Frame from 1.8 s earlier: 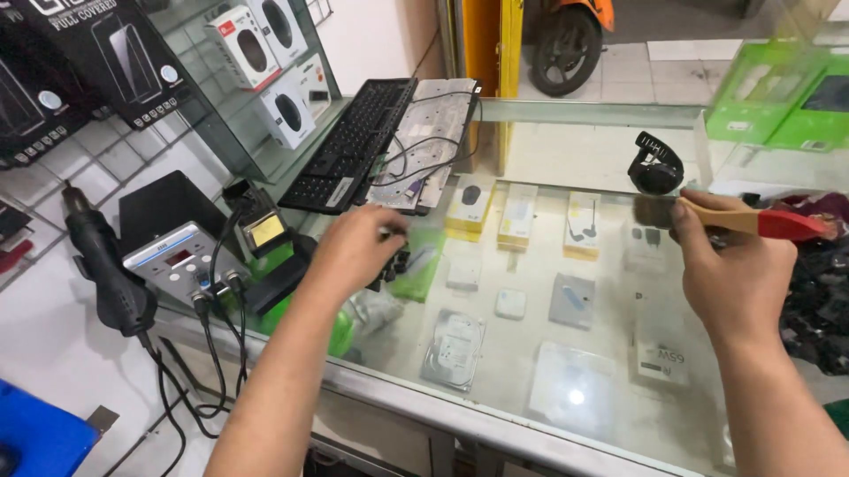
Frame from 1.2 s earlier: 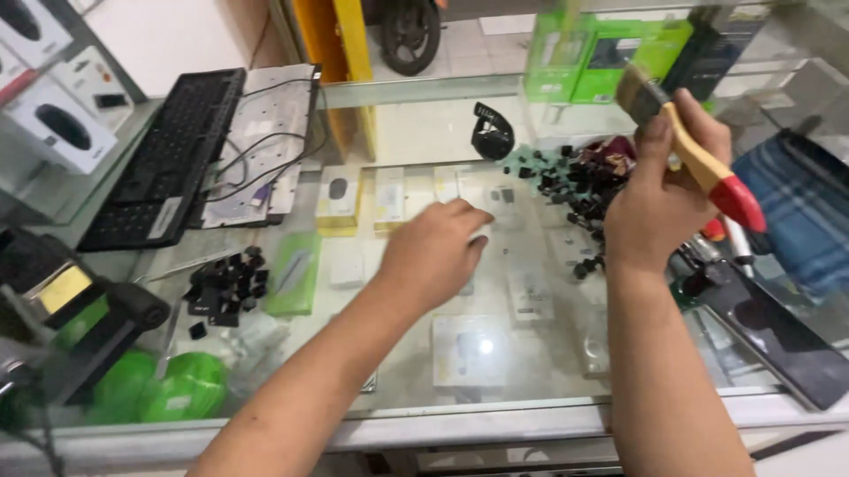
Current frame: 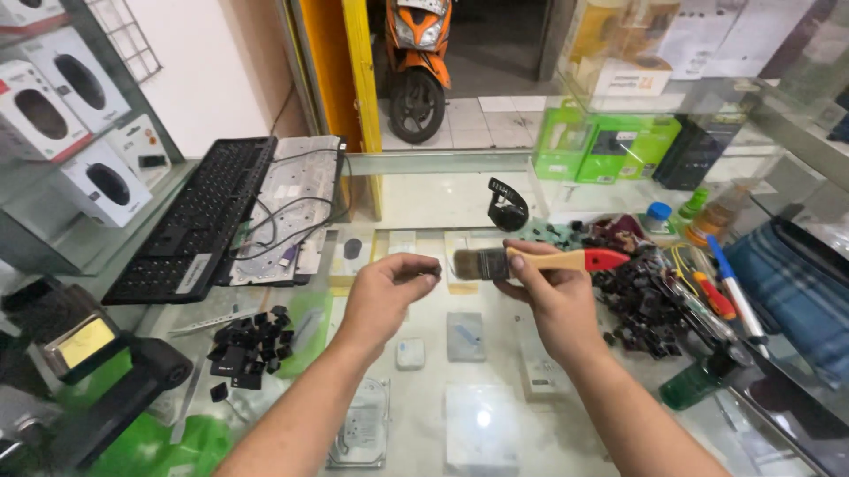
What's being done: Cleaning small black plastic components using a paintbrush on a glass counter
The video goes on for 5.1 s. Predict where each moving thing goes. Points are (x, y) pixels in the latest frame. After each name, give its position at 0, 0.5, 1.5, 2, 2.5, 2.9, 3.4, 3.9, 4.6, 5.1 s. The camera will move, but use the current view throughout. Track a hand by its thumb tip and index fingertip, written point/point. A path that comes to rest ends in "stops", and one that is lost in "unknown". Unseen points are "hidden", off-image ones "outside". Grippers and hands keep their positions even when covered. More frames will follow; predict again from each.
wooden paintbrush with red tip: (541, 261) (520, 278) (514, 310) (524, 300) (533, 270) (525, 271) (526, 275) (542, 263) (527, 270) (527, 273)
small black keycap: (436, 274) (437, 281) (443, 280) (440, 278) (440, 273) (421, 258) (438, 275) (467, 301) (443, 287) (440, 281)
left hand: (432, 284)/(436, 260) (436, 289)/(435, 274) (437, 280)/(443, 272) (429, 281)/(439, 266) (431, 280)/(439, 262) (413, 264)/(421, 246) (431, 280)/(439, 262) (460, 305)/(467, 291) (433, 286)/(443, 273) (430, 285)/(436, 252)
right hand: (509, 256)/(506, 240) (486, 279)/(484, 261) (471, 305)/(461, 288) (482, 294)/(474, 276) (500, 267)/(499, 250) (492, 266)/(489, 254) (494, 272)/(492, 256) (510, 259)/(506, 245) (498, 270)/(494, 257) (495, 274)/(493, 261)

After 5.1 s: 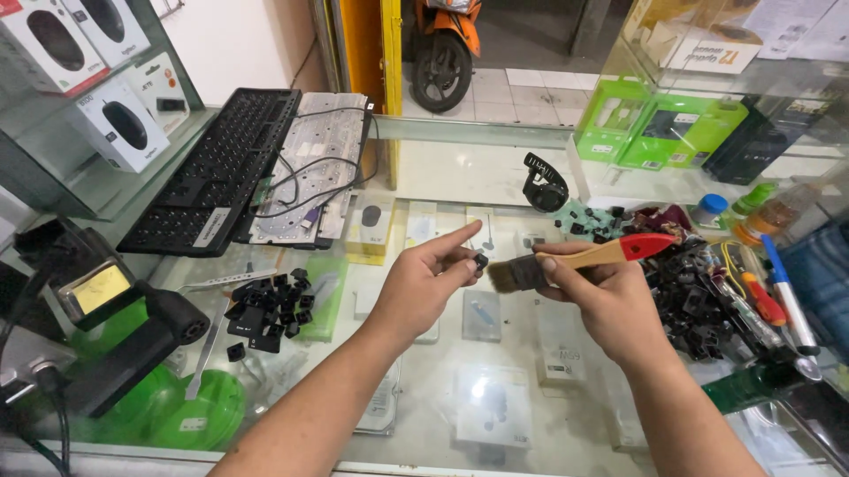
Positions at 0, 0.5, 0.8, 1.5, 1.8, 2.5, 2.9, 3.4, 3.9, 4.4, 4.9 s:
wooden paintbrush with red tip: (578, 261) (578, 257) (580, 259) (606, 255) (605, 258) (609, 257) (596, 257) (591, 253) (614, 241) (654, 250) (836, 244)
left hand: (469, 265)/(477, 231) (474, 259)/(479, 244) (473, 256)/(478, 241) (481, 271)/(483, 251) (481, 269)/(483, 250) (483, 269)/(483, 256) (490, 271)/(487, 259) (480, 266)/(481, 258) (306, 254)/(312, 238) (457, 270)/(464, 256) (626, 266)/(631, 257)
right hand: (544, 260)/(539, 245) (547, 251)/(538, 239) (543, 254)/(538, 240) (565, 246)/(560, 229) (563, 248)/(558, 230) (572, 244)/(569, 227) (555, 248)/(552, 235) (566, 252)/(556, 243) (580, 232)/(575, 230) (622, 228)/(623, 209) (819, 201)/(832, 184)

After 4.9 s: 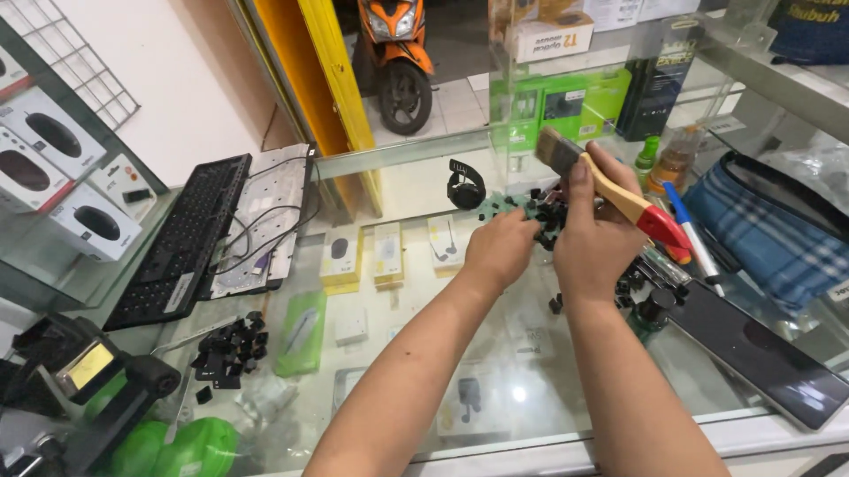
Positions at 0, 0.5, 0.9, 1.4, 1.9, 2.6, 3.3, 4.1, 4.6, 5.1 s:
wooden paintbrush with red tip: (613, 193) (589, 187) (464, 237) (453, 249) (454, 249) (451, 261) (450, 246) (453, 248) (467, 234) (457, 240)
small black keycap: hidden (483, 240) (373, 259) (381, 271) (386, 274) (385, 271) (383, 275) (378, 282) (387, 277) (384, 268)
left hand: (529, 245)/(535, 236) (477, 248)/(478, 234) (368, 264)/(377, 248) (380, 274)/(389, 259) (382, 278)/(390, 259) (376, 270)/(391, 266) (378, 276)/(394, 267) (388, 279)/(391, 266) (379, 280)/(388, 266) (385, 277)/(383, 257)
right hand: (587, 162)/(597, 145) (559, 164)/(562, 152) (432, 235)/(434, 220) (423, 249)/(424, 235) (420, 251)/(422, 237) (419, 255)/(411, 240) (419, 250)/(421, 241) (424, 254)/(427, 245) (434, 237)/(437, 234) (427, 239)/(430, 231)

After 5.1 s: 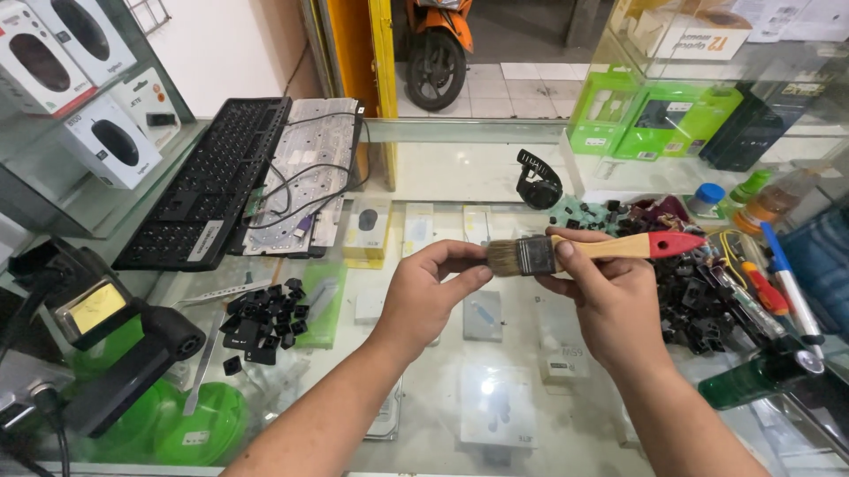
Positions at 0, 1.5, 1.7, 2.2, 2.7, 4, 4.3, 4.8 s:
wooden paintbrush with red tip: (593, 249) (590, 254) (605, 238) (724, 223) (824, 231) (596, 273) (596, 275) (568, 317)
small black keycap: (486, 262) (477, 262) (466, 245) hidden hidden hidden hidden hidden
left hand: (488, 273)/(484, 250) (470, 264)/(462, 239) (460, 254)/(455, 230) (293, 276)/(313, 261) (627, 273)/(607, 269) (472, 265)/(469, 233) (468, 259)/(470, 234) (470, 263)/(484, 252)
right hand: (559, 242)/(552, 231) (551, 251)/(542, 239) (566, 236)/(569, 224) (681, 197)/(678, 186) (796, 199)/(802, 180) (548, 263)/(547, 239) (549, 262)/(542, 241) (516, 316)/(507, 298)

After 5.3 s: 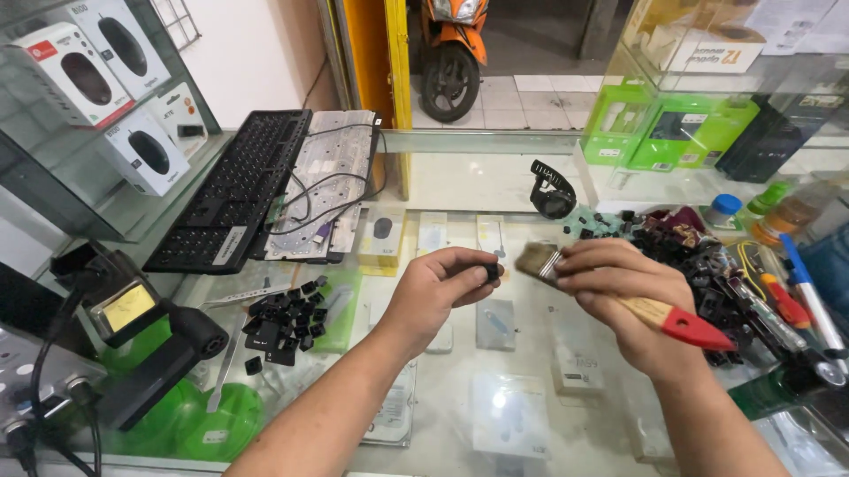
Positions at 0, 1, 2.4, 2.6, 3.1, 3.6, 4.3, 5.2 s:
wooden paintbrush with red tip: (624, 298) (616, 272) (620, 272) (610, 272) (622, 269) (606, 276) stops
left hand: (485, 272)/(495, 258) (483, 273)/(492, 254) (488, 278)/(499, 263) (488, 284)/(496, 258) (493, 284)/(493, 258) (486, 277)/(477, 252) (485, 275)/(468, 252) (485, 277)/(492, 259)
right hand: (573, 290)/(562, 287) (583, 256)/(569, 249) (587, 258)/(572, 249) (581, 257)/(566, 248) (594, 254)/(581, 247) (584, 265)/(574, 258) (575, 256)/(567, 253) (569, 257)/(561, 252)

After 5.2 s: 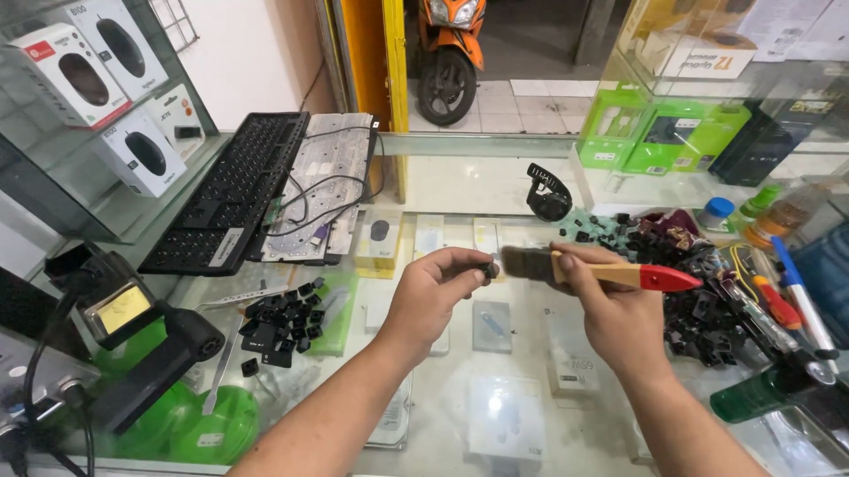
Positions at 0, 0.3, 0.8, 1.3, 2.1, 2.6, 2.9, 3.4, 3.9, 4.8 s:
wooden paintbrush with red tip: (600, 272) (602, 268) (596, 274) (606, 271) (632, 242) (791, 240) (830, 241) (711, 235) (600, 273) (588, 305)
small black keycap: hidden hidden hidden hidden hidden (661, 347) (669, 341) (552, 281) (466, 269) (480, 277)
left hand: (483, 277)/(489, 259) (482, 277)/(488, 255) (477, 273)/(479, 257) (480, 268)/(480, 258) (289, 279)/(304, 265) (574, 306)/(620, 308) (674, 356)/(661, 332) (543, 289)/(553, 268) (457, 270)/(472, 253) (478, 282)/(480, 275)
right hand: (565, 256)/(557, 252) (570, 256)/(564, 249) (574, 262)/(559, 251) (583, 259)/(566, 251) (613, 223)/(609, 219) (779, 215)/(773, 195) (822, 215)/(816, 197) (699, 210)/(679, 202) (572, 258)/(559, 248) (549, 288)/(540, 271)

